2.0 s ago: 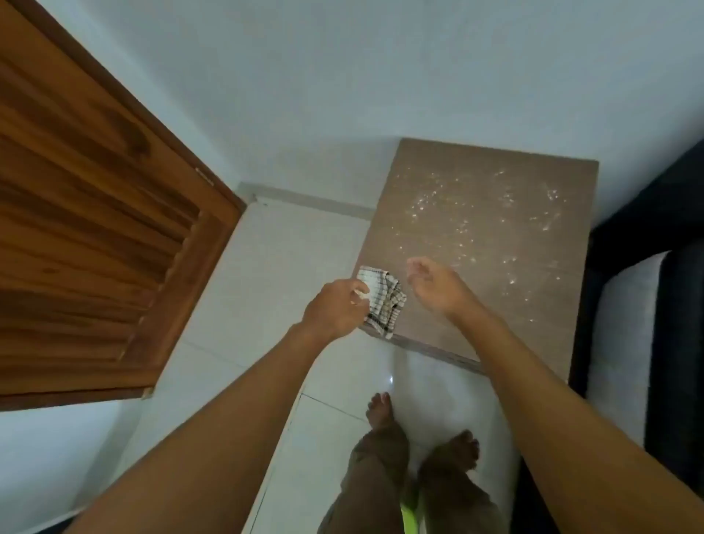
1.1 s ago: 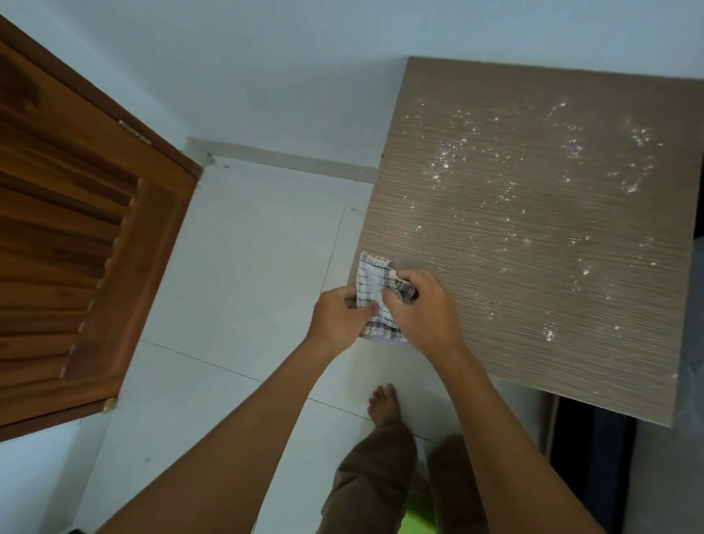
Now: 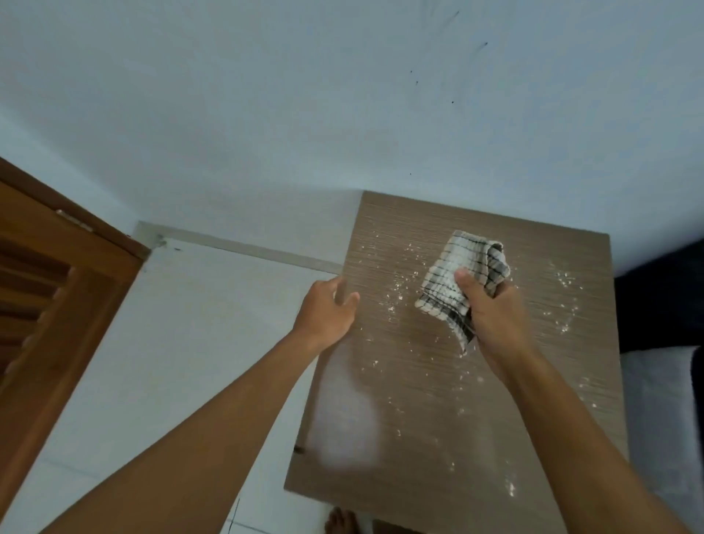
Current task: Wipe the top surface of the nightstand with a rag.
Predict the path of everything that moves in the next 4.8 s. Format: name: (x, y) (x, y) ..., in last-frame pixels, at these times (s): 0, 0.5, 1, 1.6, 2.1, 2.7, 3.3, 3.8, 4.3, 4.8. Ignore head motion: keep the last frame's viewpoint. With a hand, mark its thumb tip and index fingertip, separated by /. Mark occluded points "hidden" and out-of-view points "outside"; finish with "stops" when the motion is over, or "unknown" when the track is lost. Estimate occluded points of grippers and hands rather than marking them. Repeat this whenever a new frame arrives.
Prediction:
white checkered rag: (462, 283) (383, 184) (376, 205) (370, 264) (395, 341) (409, 210) (413, 328) (443, 235) (405, 227) (432, 360)
left hand: (359, 290)/(346, 275) (346, 274)/(343, 270) (348, 273)/(344, 272) (351, 274)/(346, 271) (344, 279)/(346, 275) (380, 274)/(355, 240) (379, 274)/(355, 242) (380, 272)/(366, 243) (373, 274)/(366, 241) (398, 277)/(382, 240)
right hand: (458, 272)/(457, 264) (404, 187)/(386, 170) (379, 217)/(367, 196) (377, 275)/(356, 261) (405, 335)/(385, 332) (421, 221)/(405, 203) (422, 346)/(401, 320) (457, 245)/(442, 227) (418, 237)/(398, 221) (452, 371)/(425, 346)

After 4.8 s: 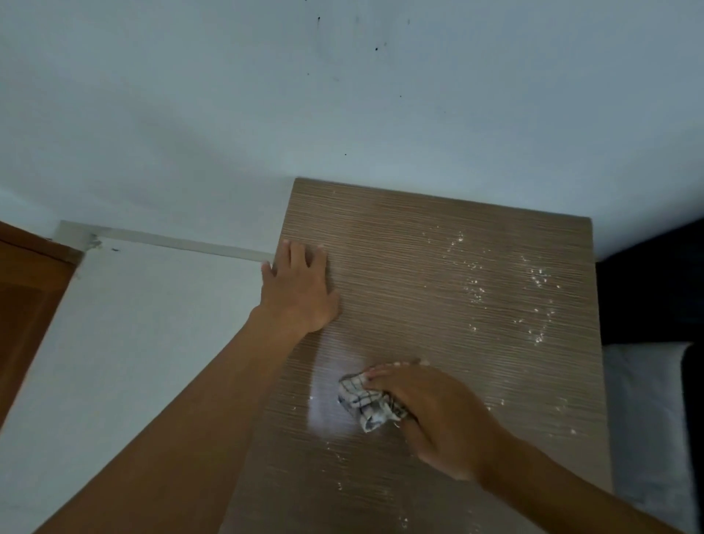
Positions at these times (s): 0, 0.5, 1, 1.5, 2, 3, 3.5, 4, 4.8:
white checkered rag: (376, 397) (440, 189) (412, 308) (440, 363) (500, 207) (564, 325) (543, 233) (510, 401) (506, 225)
left hand: (338, 286)/(319, 240) (384, 296)/(370, 236) (383, 292)/(371, 235) (381, 293)/(370, 236) (412, 290)/(392, 238) (472, 314)/(458, 255) stops
right hand: (400, 412)/(367, 380) (460, 196)/(443, 174) (426, 327)/(406, 304) (459, 375)/(439, 347) (516, 214)/(501, 198) (576, 336)/(561, 318) (561, 255)/(540, 227) (512, 433)/(499, 385) (527, 238)/(505, 218)

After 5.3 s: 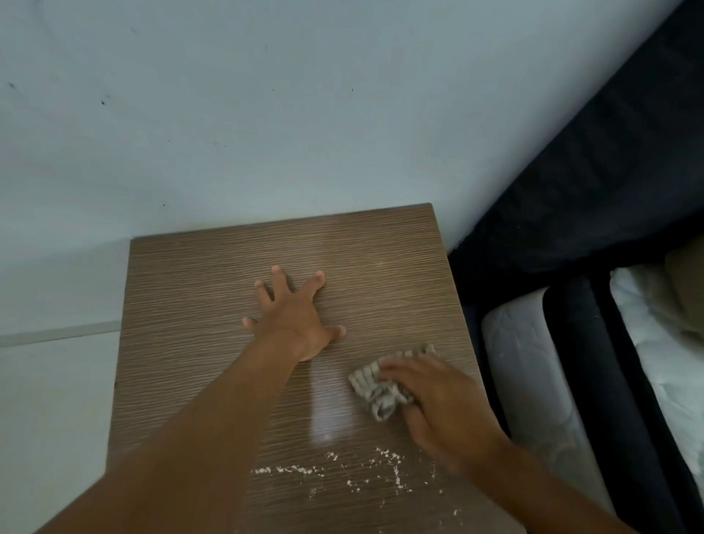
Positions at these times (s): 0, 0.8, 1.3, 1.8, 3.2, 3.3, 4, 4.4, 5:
white checkered rag: (387, 383) (400, 309) (382, 501) (397, 390) (235, 287) (243, 296) outside (121, 387) (153, 501)
left hand: (347, 326)/(322, 269) (346, 344)/(320, 289) (335, 381)/(313, 326) (314, 401)/(314, 353) (106, 509)/(117, 479) (101, 512)/(107, 473) (110, 502)/(120, 473) outside outside
right hand: (401, 397)/(378, 375) (418, 329)/(397, 296) outside/(375, 476) (412, 414)/(399, 393) (256, 302)/(237, 279) (259, 315)/(245, 284) outside (146, 388)/(133, 384) (173, 523)/(144, 491)

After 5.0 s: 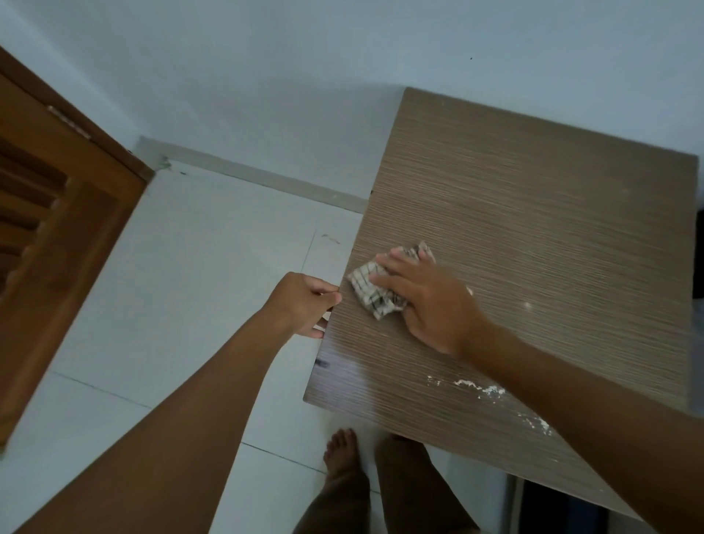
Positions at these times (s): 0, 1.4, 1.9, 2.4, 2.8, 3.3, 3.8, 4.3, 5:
white checkered rag: (387, 282) (456, 413) outside (660, 418) (563, 428) (584, 407) (583, 318) (460, 436) (688, 455)
left hand: (340, 296)/(343, 294) (339, 296)/(340, 293) (476, 343)/(468, 296) (477, 333)/(475, 295) (478, 333)/(479, 296) (465, 330)/(480, 297) (447, 329)/(481, 302) (456, 348)/(475, 305) (474, 372)/(475, 305)
right hand: (403, 301)/(377, 275) (463, 448)/(440, 422) outside (644, 449)/(657, 405) (545, 448)/(555, 401) (588, 436)/(599, 397) (581, 343)/(578, 303) (467, 472)/(442, 426) outside/(697, 457)

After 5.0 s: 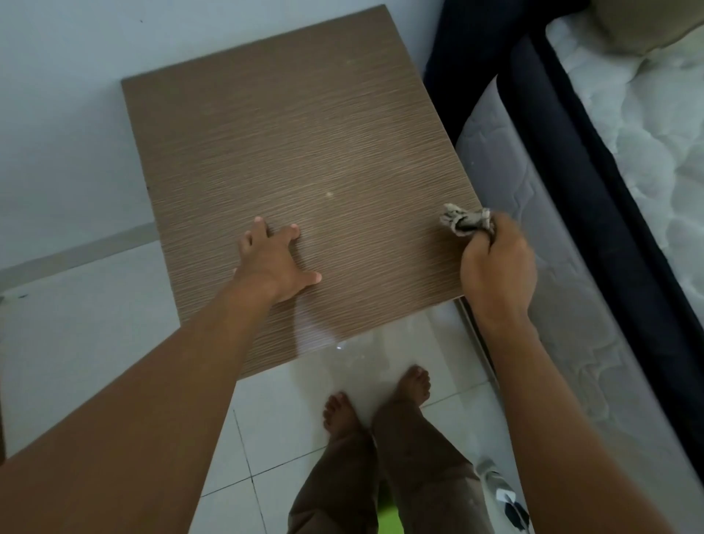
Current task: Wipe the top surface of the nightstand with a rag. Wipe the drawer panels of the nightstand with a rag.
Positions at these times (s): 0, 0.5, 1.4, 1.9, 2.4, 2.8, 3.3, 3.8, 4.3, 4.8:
white checkered rag: (468, 220) (437, 277) (467, 223) (320, 331) (247, 261) (221, 424) (272, 299) (269, 241) (335, 309) (422, 364)
left hand: (321, 272)/(294, 222) (330, 273)/(297, 226) (331, 274)/(298, 227) (294, 254)/(298, 241) (159, 294)/(190, 291) (162, 332)/(181, 334) (206, 313)/(194, 306) (210, 256)/(185, 263) (231, 287)/(199, 289) (246, 385)/(192, 382)
right hand: (488, 231)/(476, 217) (436, 309)/(423, 269) (463, 253)/(454, 214) (322, 362)/(303, 329) (267, 277)/(251, 249) (236, 441)/(209, 426) (268, 277)/(250, 278) (256, 216)/(248, 230) (331, 289)/(325, 311) (434, 365)/(417, 345)

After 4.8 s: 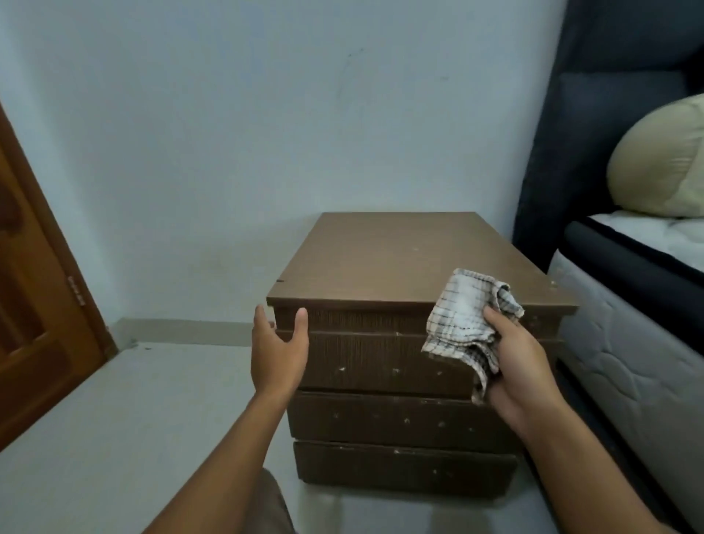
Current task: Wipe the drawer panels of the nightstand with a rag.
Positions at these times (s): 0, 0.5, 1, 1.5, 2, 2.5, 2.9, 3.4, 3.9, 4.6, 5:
white checkered rag: (469, 325) (563, 381) (542, 351) (453, 351) (284, 343) (311, 342) (236, 361) (379, 405) (492, 422) (519, 373) (437, 376)
brown wooden top drawer: (401, 364) (403, 366) (407, 379) (409, 376) (414, 375) (411, 374) (410, 374) (404, 369) stops
left hand: (302, 310)/(264, 302) (290, 324)/(279, 328) (280, 334)/(274, 338) (273, 364)/(279, 360) (268, 389)/(281, 381) (263, 396)/(284, 365) (269, 384)/(280, 380) (276, 359)/(276, 357) (286, 356)/(280, 356) (286, 358)/(280, 354) (278, 367)/(280, 353)
right hand: (478, 308)/(464, 303) (569, 364)/(556, 354) (557, 367)/(536, 352) (447, 372)/(442, 335) (278, 367)/(270, 338) (313, 362)/(295, 326) (264, 371)/(232, 340) (384, 396)/(378, 386) (500, 417)/(510, 403) (499, 382)/(536, 367) (415, 385)/(448, 364)

